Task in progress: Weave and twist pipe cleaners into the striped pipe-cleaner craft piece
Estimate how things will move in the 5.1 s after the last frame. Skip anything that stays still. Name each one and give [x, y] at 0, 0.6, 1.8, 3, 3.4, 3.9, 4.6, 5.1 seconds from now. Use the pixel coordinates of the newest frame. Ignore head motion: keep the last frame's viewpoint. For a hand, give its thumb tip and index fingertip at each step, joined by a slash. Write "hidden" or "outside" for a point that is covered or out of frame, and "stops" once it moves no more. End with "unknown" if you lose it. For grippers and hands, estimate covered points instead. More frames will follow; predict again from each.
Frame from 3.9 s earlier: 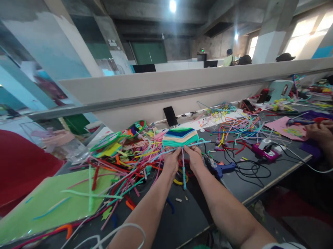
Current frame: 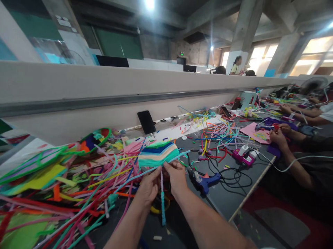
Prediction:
light blue pipe cleaner: [153, 169] [153, 169] [147, 170] stops
left hand: [162, 166]/[161, 158] [163, 166]/[160, 160] [160, 165]/[157, 163] [161, 166]/[160, 167] [160, 166]/[160, 168] [159, 165]/[158, 167] [158, 165]/[157, 166] [159, 165]/[159, 169]
right hand: [165, 163]/[166, 168] [164, 164]/[167, 169] [166, 162]/[169, 160] [172, 159]/[174, 161] [171, 159]/[173, 160] [171, 160]/[175, 160] [174, 158]/[177, 156] [177, 157]/[181, 156]

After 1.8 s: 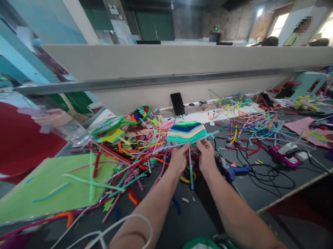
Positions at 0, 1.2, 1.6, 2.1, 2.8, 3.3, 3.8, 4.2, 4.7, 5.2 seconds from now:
right hand: [197, 142]/[199, 141] [202, 141]/[203, 143] [202, 141]/[202, 141] [202, 141]/[205, 142] [205, 140]/[207, 139] [207, 139]/[210, 140] [206, 139]/[210, 141] [205, 140]/[209, 141] [205, 138]/[206, 139] [206, 138]/[206, 140]

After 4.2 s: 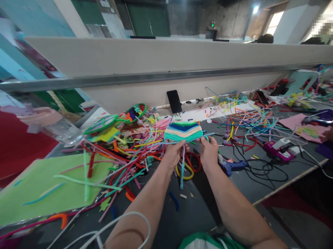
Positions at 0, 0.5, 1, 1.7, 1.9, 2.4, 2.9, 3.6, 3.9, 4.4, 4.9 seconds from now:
right hand: [202, 137]/[206, 138] [202, 135]/[203, 136] [203, 135]/[203, 137] [201, 135]/[202, 139] [200, 135]/[202, 140] [200, 137]/[200, 139] [205, 135]/[208, 129] [198, 139]/[200, 134] [200, 139]/[202, 135] [203, 137]/[202, 136] [200, 138]/[198, 139]

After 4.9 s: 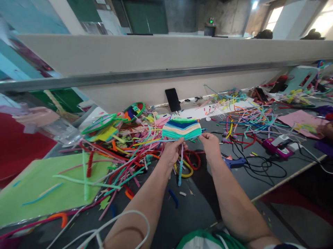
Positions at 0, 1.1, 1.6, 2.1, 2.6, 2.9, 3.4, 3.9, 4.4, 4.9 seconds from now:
light blue pipe cleaner: [173, 140] [170, 140] [170, 141] [171, 141] [169, 140] [169, 140] [167, 141] [169, 141] [170, 141] [166, 138]
left hand: [184, 139]/[183, 140] [181, 139]/[179, 141] [181, 139]/[179, 141] [181, 139]/[179, 141] [181, 138]/[179, 141] [182, 139]/[179, 140] [180, 137]/[178, 140] [182, 138]/[180, 140] [182, 139]/[180, 141] [176, 136]/[175, 139]
right hand: [199, 136]/[197, 136] [197, 133]/[198, 137] [196, 134]/[198, 138] [196, 134]/[194, 137] [193, 137]/[194, 139] [194, 137]/[195, 137] [192, 143]/[191, 137] [194, 136]/[195, 136] [198, 135]/[198, 137] [201, 134]/[197, 131]

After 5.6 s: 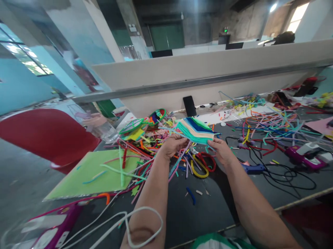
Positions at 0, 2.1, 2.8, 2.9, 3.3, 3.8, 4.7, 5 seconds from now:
striped pipe-cleaner craft piece: [196, 131] [224, 122] [219, 124] [219, 124] [218, 124] [218, 126] [214, 126] [203, 159]
left hand: [188, 140]/[190, 140] [219, 145]/[219, 142] [201, 142]/[200, 143] [200, 141]/[199, 143] [203, 143]/[201, 146] [202, 143]/[200, 148] [193, 139]/[188, 145] [181, 144]/[181, 148]
right hand: [208, 141]/[206, 140] [221, 136]/[220, 137] [220, 137]/[220, 143] [220, 137]/[220, 143] [219, 137]/[221, 145] [222, 135]/[223, 143] [211, 140]/[210, 140] [212, 138]/[198, 149]

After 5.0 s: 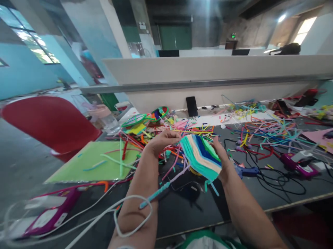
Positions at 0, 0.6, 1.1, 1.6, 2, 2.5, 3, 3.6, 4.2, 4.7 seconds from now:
striped pipe-cleaner craft piece: [201, 156] [209, 142] [213, 141] [210, 142] [211, 142] [209, 140] [209, 140] [206, 141] [218, 140] [218, 145]
left hand: [182, 140]/[181, 144] [157, 117]/[155, 116] [206, 129]/[208, 131] [206, 130]/[208, 133] [207, 130]/[208, 133] [208, 128]/[208, 133] unknown
right hand: [212, 137]/[198, 146] [216, 135]/[216, 133] [222, 135]/[222, 131] [217, 137]/[218, 132] [216, 137]/[218, 132] [213, 139]/[215, 133] [213, 138]/[216, 133] [215, 138]/[217, 130] [223, 134]/[221, 133] [227, 134]/[226, 136]

